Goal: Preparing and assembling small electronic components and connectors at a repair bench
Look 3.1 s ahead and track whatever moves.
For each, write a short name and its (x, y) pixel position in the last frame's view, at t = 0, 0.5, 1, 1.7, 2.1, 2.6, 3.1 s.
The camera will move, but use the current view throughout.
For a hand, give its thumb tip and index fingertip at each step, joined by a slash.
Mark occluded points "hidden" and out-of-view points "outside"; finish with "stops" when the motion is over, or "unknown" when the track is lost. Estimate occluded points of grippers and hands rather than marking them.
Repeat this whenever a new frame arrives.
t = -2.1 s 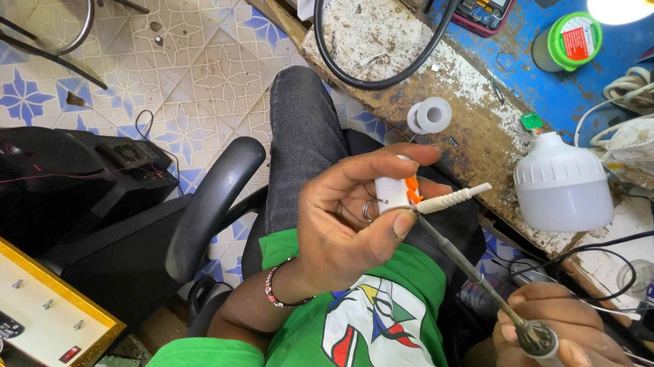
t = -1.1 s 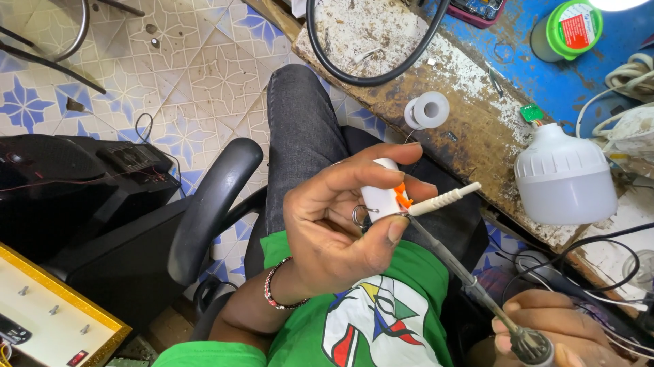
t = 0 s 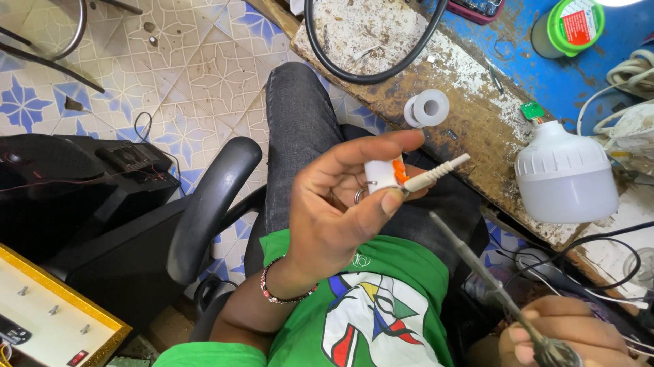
white and orange plug with ribbed cord sleeve: (393, 175) (401, 174) (393, 182) (394, 192) (391, 190) stops
soldering iron: (514, 311) (520, 307) (508, 310) (504, 315) (502, 313) (497, 308) (499, 306)
left hand: (396, 199)/(398, 154) (391, 191)/(409, 145) (400, 204)/(401, 161) (407, 212)/(402, 176) (406, 210)/(399, 173) (402, 204)/(396, 170) (402, 205)/(395, 172)
right hand: (510, 323)/(537, 331) (502, 326)/(518, 333) (512, 356)/(510, 332) (513, 364)/(502, 344) outside/(497, 335) (508, 345)/(496, 337) (494, 333)/(494, 334)

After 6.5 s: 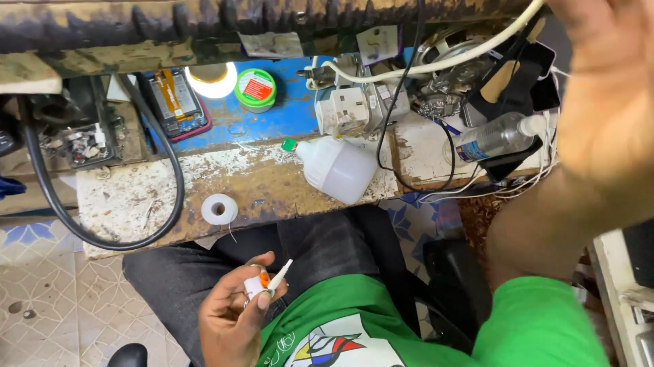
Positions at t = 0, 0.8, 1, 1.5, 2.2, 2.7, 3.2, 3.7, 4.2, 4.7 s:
white and orange plug with ribbed cord sleeve: (261, 283) (297, 271) (294, 268) (270, 259) (270, 271) (277, 277) (298, 277) (316, 277) (323, 279) (329, 278)
left hand: (267, 293)/(261, 270) (304, 280)/(297, 259) (300, 275)/(294, 255) (277, 269)/(271, 250) (277, 282)/(269, 261) (284, 287)/(275, 267) (306, 288)/(296, 267) (325, 287)/(314, 266) (333, 291)/(321, 270) (338, 289)/(328, 269)

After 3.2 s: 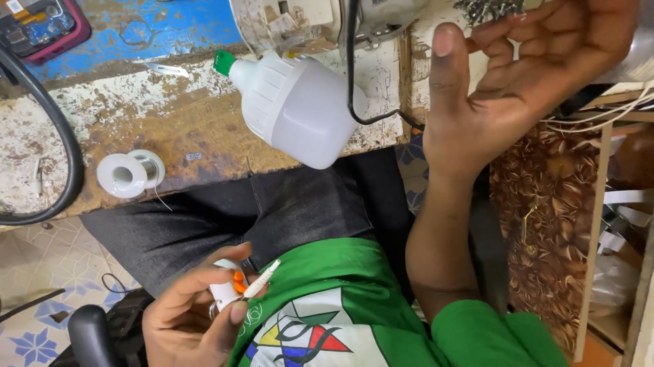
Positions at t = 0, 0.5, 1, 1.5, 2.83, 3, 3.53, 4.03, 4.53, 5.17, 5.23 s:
white and orange plug with ribbed cord sleeve: (234, 286) (259, 288) (269, 290) (277, 289) (286, 286) (289, 285) (298, 281) (302, 279) (295, 277) stops
left hand: (245, 303)/(231, 272) (270, 304)/(257, 272) (281, 307)/(267, 276) (289, 305)/(277, 274) (299, 302)/(285, 269) (301, 301)/(289, 268) (311, 298)/(299, 266) (314, 293)/(301, 263) (305, 292)/(296, 261) stops
right hand: (452, 27)/(593, 2) (485, 33)/outside (500, 48)/(487, 48) (510, 40)/(477, 39) (530, 38)/(502, 41) (540, 39)/(513, 43) (554, 38)/(536, 36) (542, 41)/(587, 21) (540, 37)/(603, 16) (568, 32)/(597, 12) (567, 29)/(589, 16)

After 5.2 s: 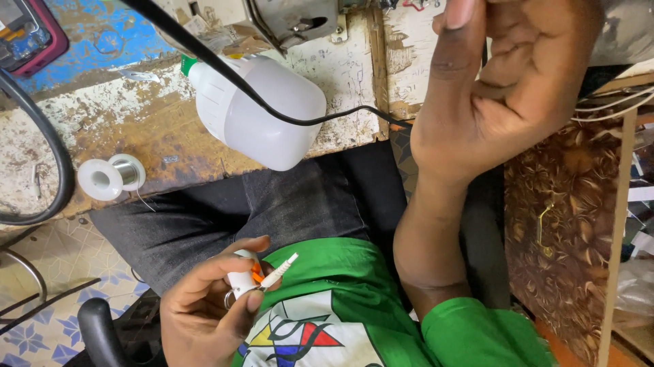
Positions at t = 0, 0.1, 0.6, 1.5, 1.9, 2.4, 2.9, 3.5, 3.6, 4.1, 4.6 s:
white and orange plug with ribbed cord sleeve: (249, 276) (249, 276) (248, 275) (245, 274) (248, 273) (253, 267) (250, 258) (243, 251) stops
left hand: (260, 293)/(252, 262) (259, 291)/(251, 261) (257, 290)/(250, 260) (253, 288)/(245, 258) (257, 287)/(249, 258) (262, 281)/(255, 252) (263, 272)/(257, 244) (252, 264)/(249, 235) stops
right hand: (474, 9)/outside (475, 7)/outside (454, 9)/outside outside (492, 3)/outside outside outside outside outside outside outside

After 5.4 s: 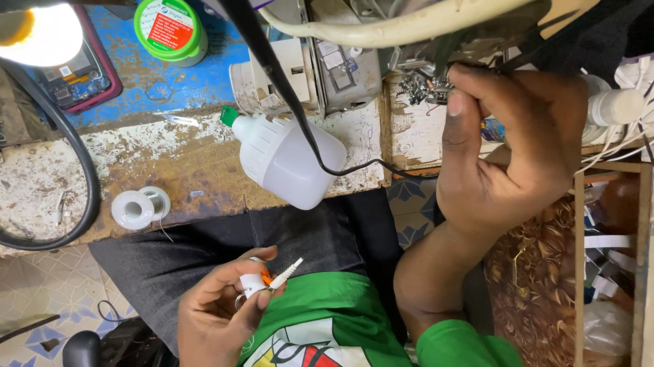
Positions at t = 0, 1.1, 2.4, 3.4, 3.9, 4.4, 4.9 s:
right hand: (464, 87)/(462, 73) (460, 84)/(467, 76) (463, 100)/(486, 97) (465, 89)/(481, 90) (459, 94)/(471, 100) (460, 93)/(472, 97) (466, 92)/(481, 98)

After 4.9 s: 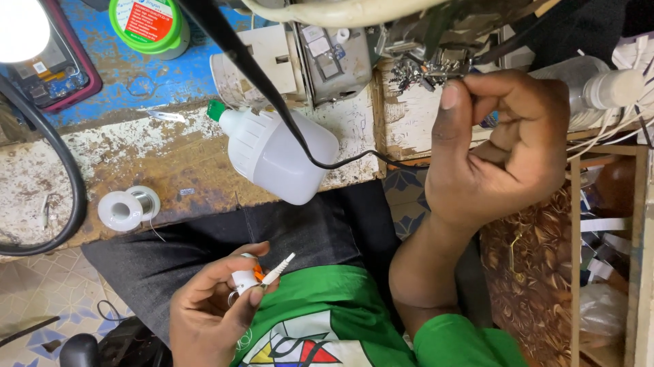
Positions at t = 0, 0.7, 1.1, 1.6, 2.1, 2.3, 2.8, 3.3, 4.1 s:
white and orange plug with ribbed cord sleeve: (251, 275) (250, 278) (236, 284) (162, 323) (73, 333) (56, 335) (51, 330) outside outside
left hand: (260, 288)/(255, 261) (259, 289)/(255, 264) (247, 296)/(243, 272) (177, 328)/(168, 305) (83, 342)/(77, 315) (67, 342)/(56, 318) (61, 344)/(43, 303) outside outside/(3, 325)
right hand: (459, 77)/(475, 83) (449, 73)/(443, 97) (450, 163)/(454, 166) (213, 226)/(216, 227) (210, 203)/(205, 199) (202, 204)/(198, 200) (146, 212)/(142, 208) outside (3, 206)/(31, 198)

